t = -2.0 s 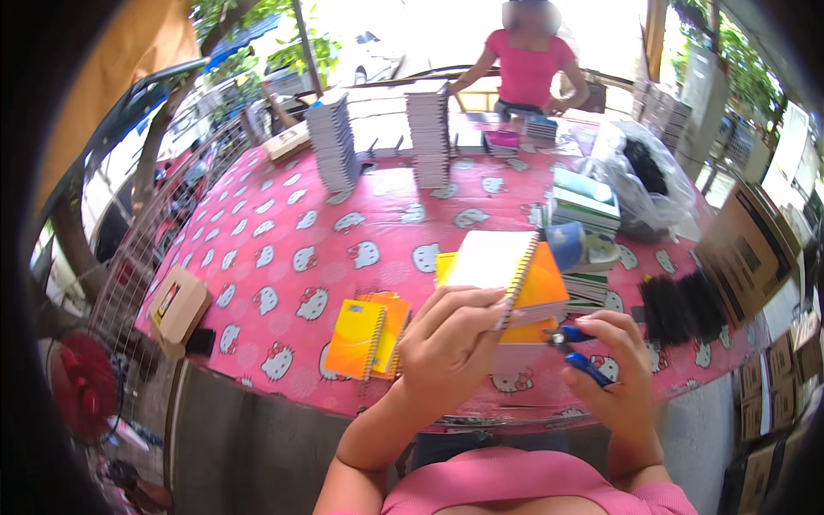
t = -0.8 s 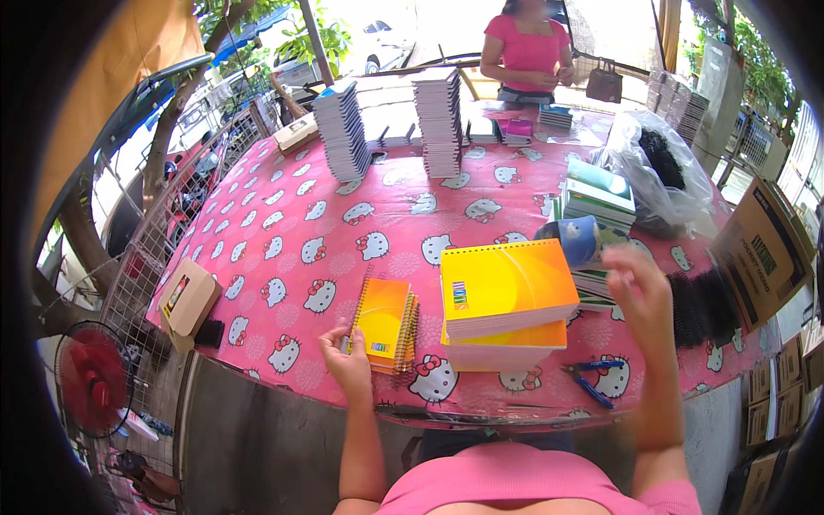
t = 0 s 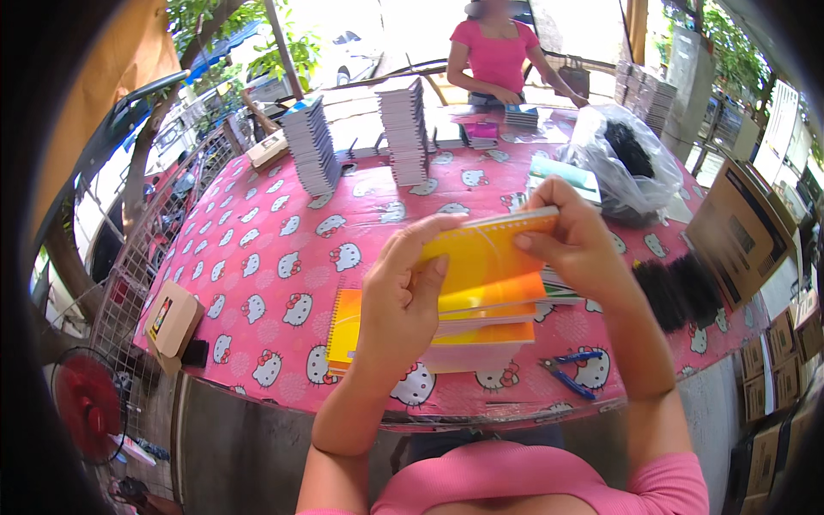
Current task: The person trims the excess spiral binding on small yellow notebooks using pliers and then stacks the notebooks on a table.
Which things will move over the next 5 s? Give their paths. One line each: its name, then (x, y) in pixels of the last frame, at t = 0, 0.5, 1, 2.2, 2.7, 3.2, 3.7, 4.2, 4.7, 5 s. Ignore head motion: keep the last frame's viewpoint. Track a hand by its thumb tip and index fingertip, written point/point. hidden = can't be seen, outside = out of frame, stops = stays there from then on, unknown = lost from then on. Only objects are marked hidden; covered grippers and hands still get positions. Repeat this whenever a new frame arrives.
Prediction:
blue slipper: (550, 239) (550, 239) (550, 239) hidden (548, 234) (560, 177) (572, 159) (552, 226) hidden hidden
small yellow notebook: (487, 261) (530, 257) (518, 250) (505, 253) (505, 258) (498, 262) (463, 273) (477, 256) (471, 257) (476, 263)
black spiral coil: hidden hidden hidden (561, 233) (582, 240) (570, 237) (553, 230) (564, 231) (510, 226) (503, 232)
left hand: (442, 264)/(425, 208) (491, 236)/(483, 218) (499, 233)/(490, 217) (505, 241)/(497, 221) (498, 243)/(482, 210) (506, 241)/(479, 198) (451, 248)/(434, 224) (459, 248)/(449, 218) (475, 243)/(464, 224) (476, 243)/(463, 228)
right hand: (514, 239)/(531, 214) (608, 241)/(622, 234) (626, 230)/(621, 218) (541, 231)/(548, 213) (563, 269)/(568, 233) (565, 210)/(552, 172) (549, 210)/(526, 160) (582, 245)/(588, 218) (510, 236)/(521, 221) (510, 242)/(519, 224)

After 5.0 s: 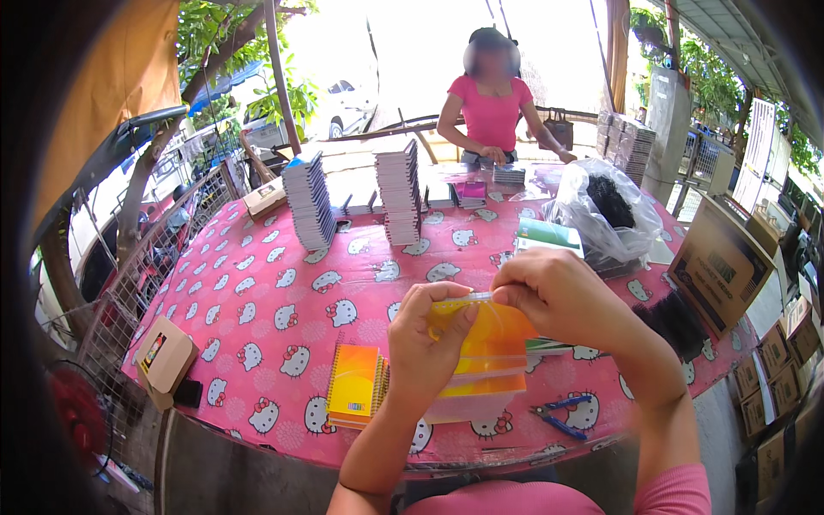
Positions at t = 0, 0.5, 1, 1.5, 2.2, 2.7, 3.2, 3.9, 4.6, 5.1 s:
blue-handled pliers: (559, 415) (559, 415) (559, 415) (559, 415) (559, 415) (559, 415) (562, 408) (539, 410) (551, 407) (557, 406)
blue slipper: hidden hidden (522, 289) (532, 275) (497, 258) (543, 294) stops
small yellow notebook: (479, 330) (483, 329) (485, 334) (495, 329) (489, 327) (493, 302) (488, 338) (487, 339) (299, 342) (360, 393)
black spiral coil: (496, 296) (499, 296) (550, 303) (571, 309) (500, 305) (516, 293) (510, 356) (518, 350) (291, 329) (384, 391)
left hand: (471, 306)/(460, 292) (473, 308)/(463, 293) (469, 316)/(458, 298) (481, 320)/(455, 297) (448, 312)/(433, 281) (478, 315)/(477, 298) (504, 387)/(491, 374) (515, 391)/(500, 391) (229, 361)/(238, 354) (377, 367)/(375, 337)
right hand: (502, 305)/(510, 288) (510, 301)/(512, 287) (541, 260)/(542, 261) (551, 297)/(554, 270) (527, 264)/(508, 231) (548, 312)/(552, 286) (549, 425)/(559, 396) (531, 431)/(549, 391) (546, 422)/(556, 395) (624, 328)/(628, 324)

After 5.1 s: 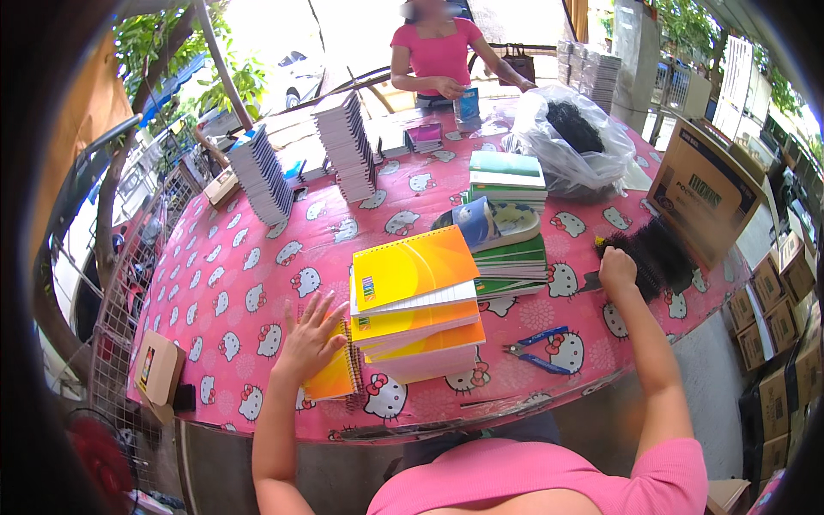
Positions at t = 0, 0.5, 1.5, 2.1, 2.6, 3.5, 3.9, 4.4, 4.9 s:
blue slipper: (492, 224) (492, 224) (492, 224) (492, 224) (492, 224) (492, 224) (492, 224) (475, 224) (532, 151)
small yellow notebook: (330, 364) (311, 352) stops
small yellow notebook: (413, 268) (417, 264) (422, 284) (424, 285) (427, 293) (430, 301) (426, 302) (419, 284) (431, 283)
black spiral coil: hidden (598, 260) (514, 265) (497, 251) (484, 256) (485, 259) (461, 266) (519, 247) (513, 244)
left hand: (345, 334)/(339, 302) (417, 259)/(414, 242) (418, 280)/(419, 256) (433, 273)/(419, 254) (437, 278)/(421, 263) (432, 280)/(419, 268) (426, 288)/(426, 278) (411, 270)/(403, 246) (431, 264)/(405, 232)
right hand: (606, 260)/(610, 257) (578, 257)/(580, 244) (512, 280)/(494, 238) (479, 260)/(464, 233) (488, 265)/(472, 250) (458, 270)/(465, 254) (464, 264)/(478, 259) (504, 254)/(513, 221) (518, 212)/(503, 186)

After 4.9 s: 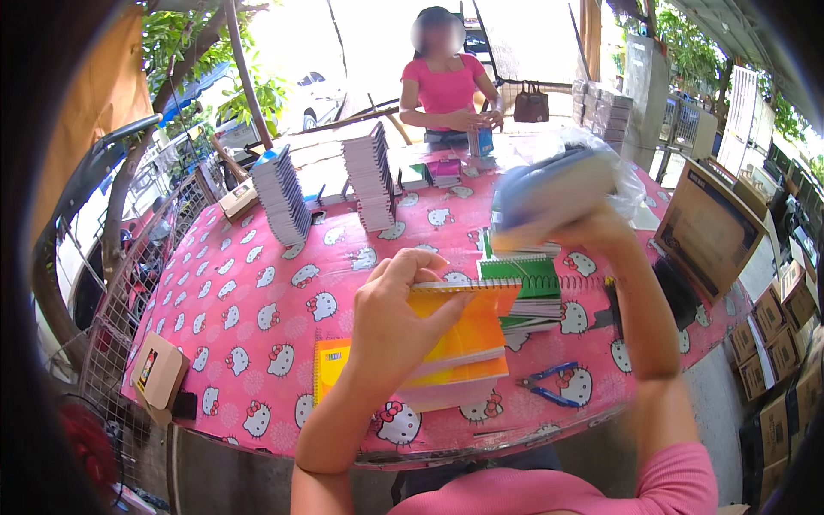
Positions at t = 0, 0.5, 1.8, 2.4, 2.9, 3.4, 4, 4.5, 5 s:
blue-handled pliers: (548, 384) (548, 384) (512, 393) (536, 395) (540, 389) stops
blue slipper: (551, 196) (483, 230) (504, 269) stops
small yellow notebook: (461, 315) (441, 319) (441, 332) (329, 358) (336, 375) stops
small yellow notebook: hidden (443, 362) (443, 362) (443, 362) (438, 327) (457, 302) (457, 315) (456, 319) (455, 324)
black spiral coil: (534, 282) (474, 285) (477, 341) (300, 348) hidden hidden hidden hidden hidden
black spiral coil: hidden hidden hidden hidden hidden hidden (536, 276) (508, 280) (503, 288)
left hand: (459, 298)/(436, 267) (403, 296)/(378, 263) (463, 389)/(459, 383) (296, 387)/(294, 398) (432, 286)/(428, 271) (443, 288)/(440, 276) (464, 292)/(452, 278) (466, 297)/(452, 265) (469, 301)/(451, 270)
right hand: (535, 252)/(522, 227) (495, 245)/(474, 218) (513, 418)/(518, 368) (534, 413)/(539, 380) (610, 299)/(624, 293) (613, 282)/(617, 276) (516, 292)/(506, 270) (495, 290)/(498, 266) (481, 289)/(491, 274)

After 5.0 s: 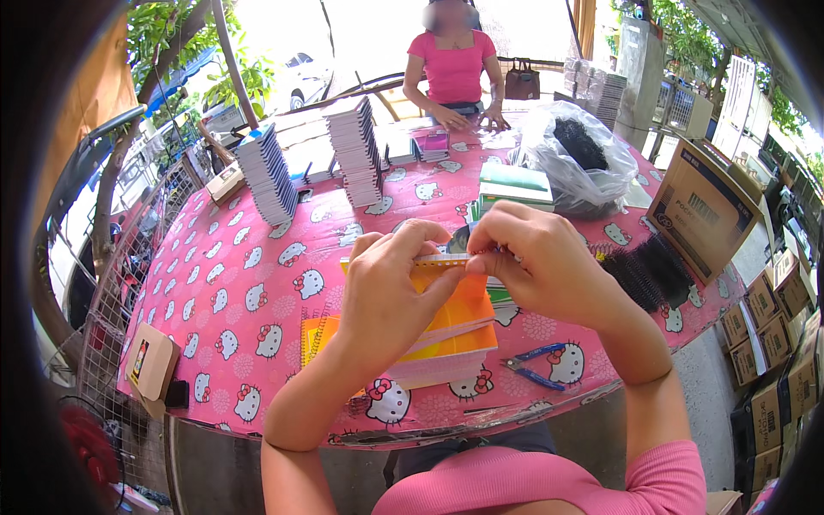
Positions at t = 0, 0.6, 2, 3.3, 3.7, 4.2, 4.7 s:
blue-handled pliers: (533, 364) (533, 364) (533, 364) (498, 392) (543, 369) (552, 367) (552, 367)
blue slipper: (461, 239) (461, 239) (452, 207) (491, 235) stops
small yellow notebook: (444, 294) (447, 293) (435, 292) (424, 320) (334, 324) (300, 418) (331, 357)
black spiral coil: (496, 256) (554, 267) (444, 256) (464, 325) (356, 318) (307, 414) (362, 353)
left hand: (460, 271)/(441, 238) (441, 278)/(435, 237) (383, 278)/(370, 250) (449, 372)/(446, 369) (348, 353)/(318, 346) (311, 421)/(288, 405) (296, 334)/(285, 319)
right hand: (472, 258)/(483, 242) (525, 237)/(525, 209) (490, 229)/(471, 190) (505, 409)/(495, 384) (540, 380)/(548, 351) (355, 432)/(333, 404) (358, 389)/(357, 357)

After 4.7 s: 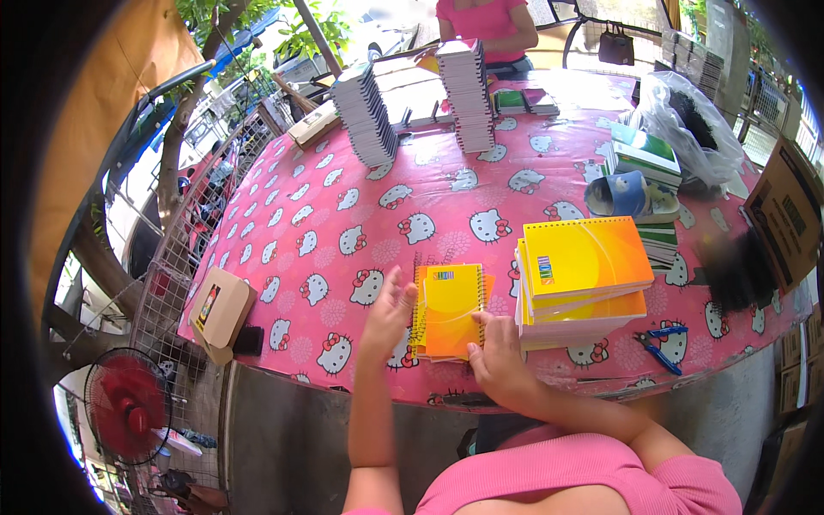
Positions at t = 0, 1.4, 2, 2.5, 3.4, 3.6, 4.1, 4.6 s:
blue slipper: (631, 197) (631, 197) (631, 197) (631, 197) (615, 195) (626, 173) (634, 179) (619, 140)
small yellow notebook: (586, 256) (578, 248) (627, 249) (629, 254) (633, 262) (629, 261) (630, 261) (601, 248)
black spiral coil: hidden hidden (700, 228) (689, 226) (704, 247) (700, 244) (638, 232) (599, 212)
left hand: (411, 281)/(392, 264) (576, 223)/(571, 204) (624, 233)/(612, 211) (622, 234)/(612, 216) (625, 248)/(608, 224) (622, 247)/(607, 224) (620, 232)/(604, 185) (539, 221)/(524, 190)
right hand: (473, 345)/(477, 311) (717, 255)/(717, 243) (681, 237)/(680, 210) (678, 230)/(677, 211) (641, 228)/(647, 200) (659, 199)/(659, 178) (673, 195)/(656, 158) (626, 173)/(602, 136)

